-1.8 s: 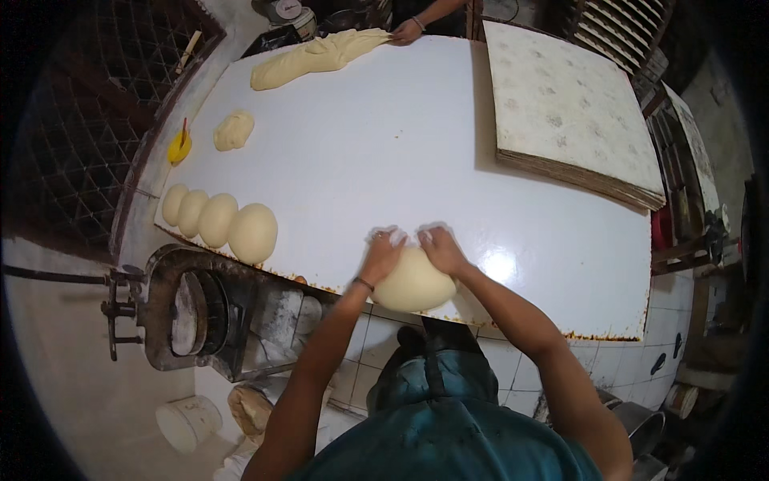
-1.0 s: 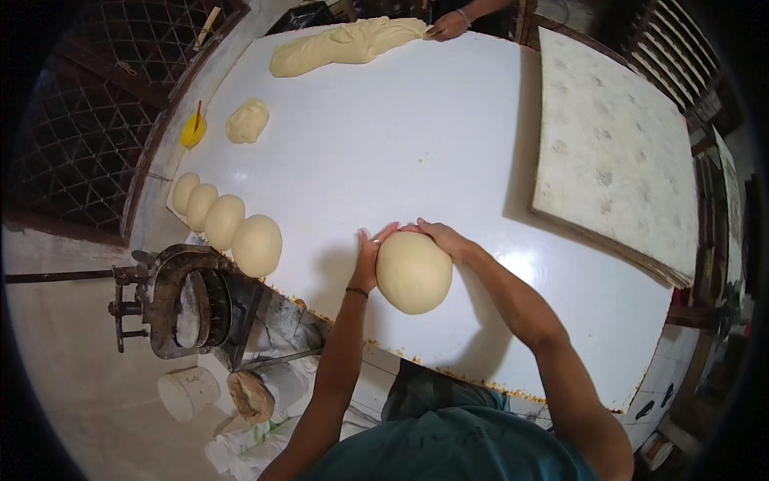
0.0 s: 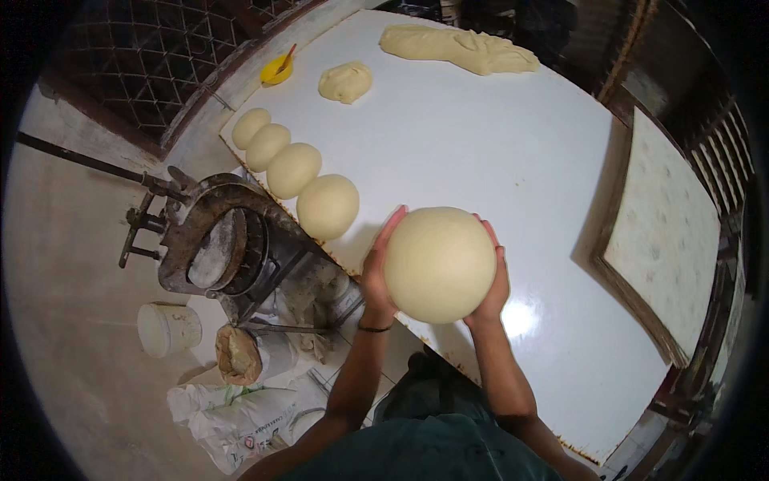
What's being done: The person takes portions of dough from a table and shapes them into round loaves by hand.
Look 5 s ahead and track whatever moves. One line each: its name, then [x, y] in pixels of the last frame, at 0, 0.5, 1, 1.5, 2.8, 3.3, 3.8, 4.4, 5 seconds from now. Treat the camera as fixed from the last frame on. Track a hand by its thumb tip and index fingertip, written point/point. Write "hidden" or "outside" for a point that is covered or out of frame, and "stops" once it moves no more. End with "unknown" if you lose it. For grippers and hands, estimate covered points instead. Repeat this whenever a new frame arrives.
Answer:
pale dough portion: [440, 265] [378, 245] stops
pale dough portion: [345, 82] [345, 82] [345, 82] [337, 75] [528, 221] [531, 310] [504, 302] [525, 249] [467, 317]
left hand: [374, 247]/[397, 223] [387, 255]/[375, 229] [246, 190]/[245, 172] [204, 270]/[204, 262] [502, 241]/[515, 212] [500, 325]/[500, 301] [463, 253]/[468, 232] [538, 222]/[528, 231] [439, 337]/[444, 314]
right hand: [494, 252]/[472, 229] [454, 253]/[457, 239] [418, 145]/[413, 147] [356, 57]/[370, 59] [525, 242]/[543, 220] [523, 327]/[541, 311] [533, 319]/[540, 287] [537, 230]/[538, 227] [430, 363]/[474, 355]

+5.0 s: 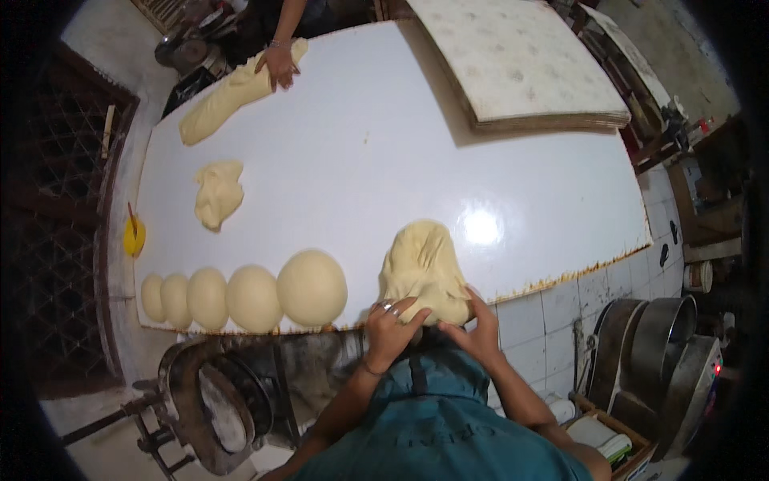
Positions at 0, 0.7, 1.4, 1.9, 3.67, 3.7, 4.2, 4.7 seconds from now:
pale dough portion: [424, 272] [406, 185] [412, 198] [428, 289] [445, 253] [446, 253] [415, 221] [455, 263]
left hand: [424, 306]/[410, 287] [359, 201]/[369, 206] [368, 185]/[371, 191] [415, 247]/[417, 263] [385, 244]/[384, 228] [384, 251]/[389, 233] [349, 254]/[361, 237] [425, 243]/[425, 240]
right hand: [439, 329]/[464, 290] [426, 184]/[427, 182] [411, 163]/[408, 175] [414, 250]/[421, 253] [476, 195]/[457, 194] [477, 200]/[456, 199] [388, 165]/[376, 179] [445, 220]/[434, 226]

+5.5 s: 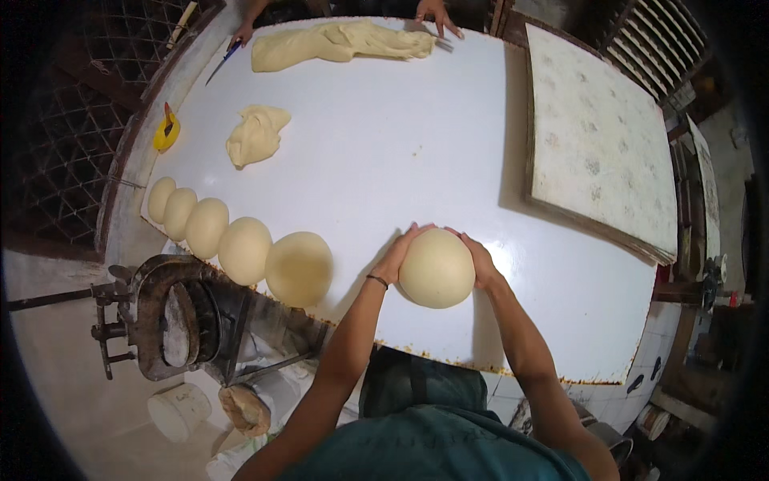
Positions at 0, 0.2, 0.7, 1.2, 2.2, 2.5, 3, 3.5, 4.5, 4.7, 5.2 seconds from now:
pale dough portion: [436, 268] [430, 304] [372, 238] [155, 124] [180, 156] stops
pale dough portion: [256, 135] [256, 135] [256, 135] [256, 135] [197, 145] [236, 135] [461, 234] [446, 220] [419, 298] [414, 295] [428, 245]
left hand: [412, 232]/[432, 234] [406, 272]/[411, 262] [307, 216]/[342, 196] [68, 341]/[52, 317] [83, 310]/[84, 307] [105, 320]/[107, 307] [452, 232]/[456, 200] [436, 215]/[434, 184] [401, 339]/[400, 316] [373, 323]/[390, 300] [455, 225]/[457, 215]
right hand: [461, 237]/[442, 235] [468, 273]/[459, 264] [426, 214]/[413, 197] [170, 108]/[159, 112] [207, 134]/[209, 120] [281, 85]/[294, 61] [457, 234]/[473, 201] [456, 214]/[457, 187] [415, 338]/[430, 318] [421, 345]/[428, 316] [427, 268]/[461, 250]

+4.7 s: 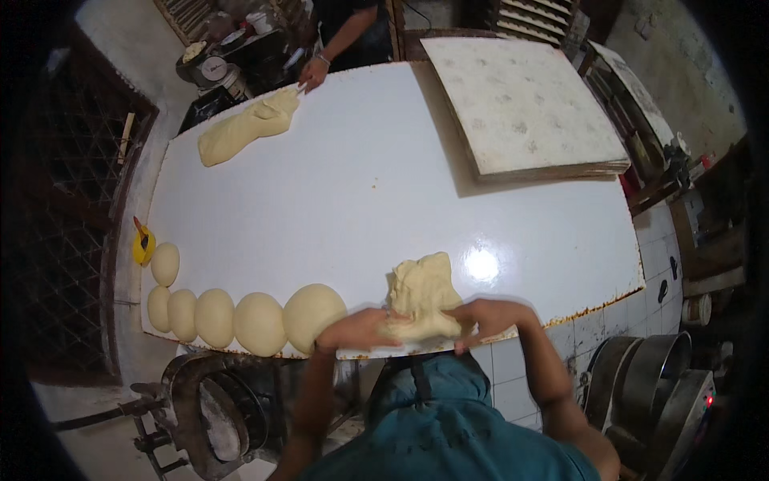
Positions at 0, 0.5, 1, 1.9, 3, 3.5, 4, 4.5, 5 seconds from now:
pale dough portion: [423, 297] [416, 252] [441, 226] [425, 251] [422, 308] [413, 237] [402, 221] [397, 252] [418, 319]
left hand: [399, 336]/[405, 312] [431, 229]/[429, 222] [425, 290]/[404, 254] [448, 219]/[436, 192] [407, 341]/[395, 330] [358, 219]/[352, 218] [367, 228]/[378, 223] [392, 197]/[395, 214] [414, 284]/[406, 279]
right hand: [449, 335]/[443, 311] [424, 273]/[445, 248] [439, 301]/[452, 265] [442, 277]/[464, 254] [422, 352]/[440, 331] [457, 217]/[463, 209] [438, 166]/[393, 169] [405, 198]/[402, 215] [418, 281]/[414, 274]

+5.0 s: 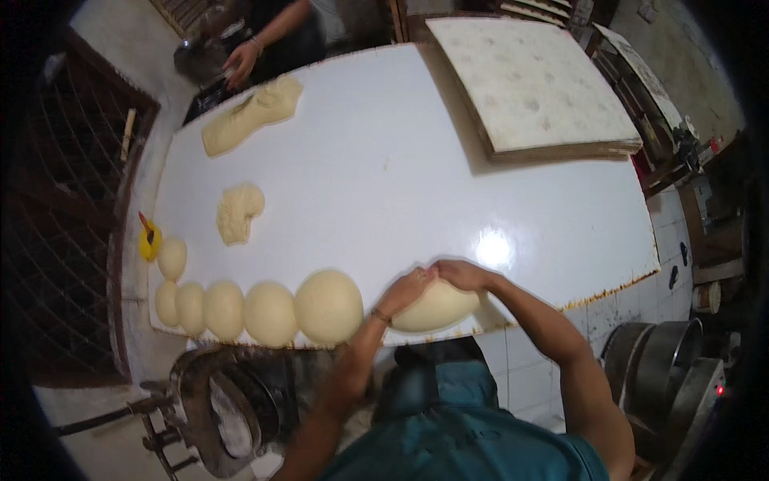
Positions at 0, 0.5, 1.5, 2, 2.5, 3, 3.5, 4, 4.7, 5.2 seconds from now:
pale dough portion: [434, 304] [413, 279] [440, 286] [425, 270] [425, 270] [435, 269] [442, 264] [425, 256] [448, 255] [216, 190]
left hand: [430, 266]/[421, 262] [362, 254]/[384, 240] [434, 260]/[441, 267] [369, 262]/[379, 247] [362, 255]/[365, 247] [426, 238]/[435, 248] [383, 267]/[402, 243] [378, 232]/[394, 224] [399, 265]/[408, 246] [72, 282]/[70, 249]
right hand: [435, 263]/[430, 256] [453, 228]/[434, 222] [451, 256]/[447, 262] [469, 216]/[457, 213] [402, 178]/[393, 185] [445, 237]/[438, 243] [469, 217]/[448, 212] [420, 206]/[407, 220] [475, 229]/[453, 227] [237, 155]/[215, 142]

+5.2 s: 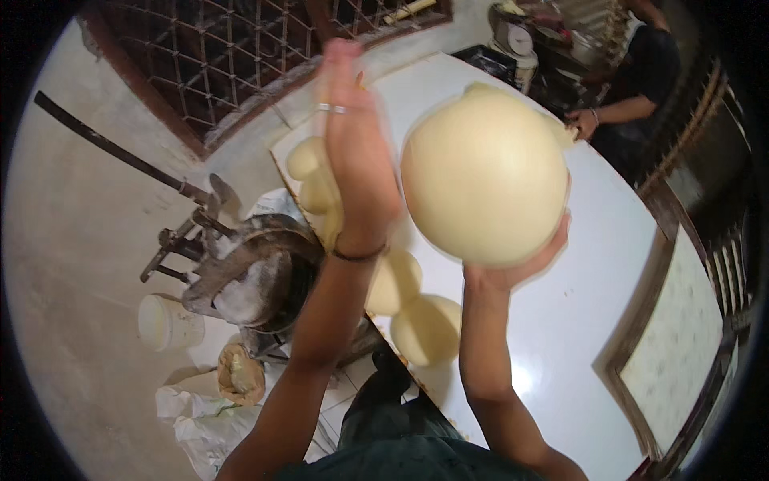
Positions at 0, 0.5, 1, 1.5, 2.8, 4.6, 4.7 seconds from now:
pale dough portion: [484, 178] [377, 157] stops
pale dough portion: [448, 181] [448, 181] [440, 175] [587, 160] [624, 398] [523, 420] [506, 421]
left hand: [313, 101]/[337, 58] [162, 220]/[163, 213] [191, 198]/[188, 191] [204, 211]/[207, 202] [581, 423]/[605, 376] [510, 428]/[505, 414] [499, 427]/[491, 415]
right hand: [558, 217]/[546, 170] [433, 208]/[437, 200] [444, 160]/[456, 153] [645, 242]/[678, 213] [601, 435]/[631, 420] [502, 434]/[521, 426] [490, 434]/[511, 427]

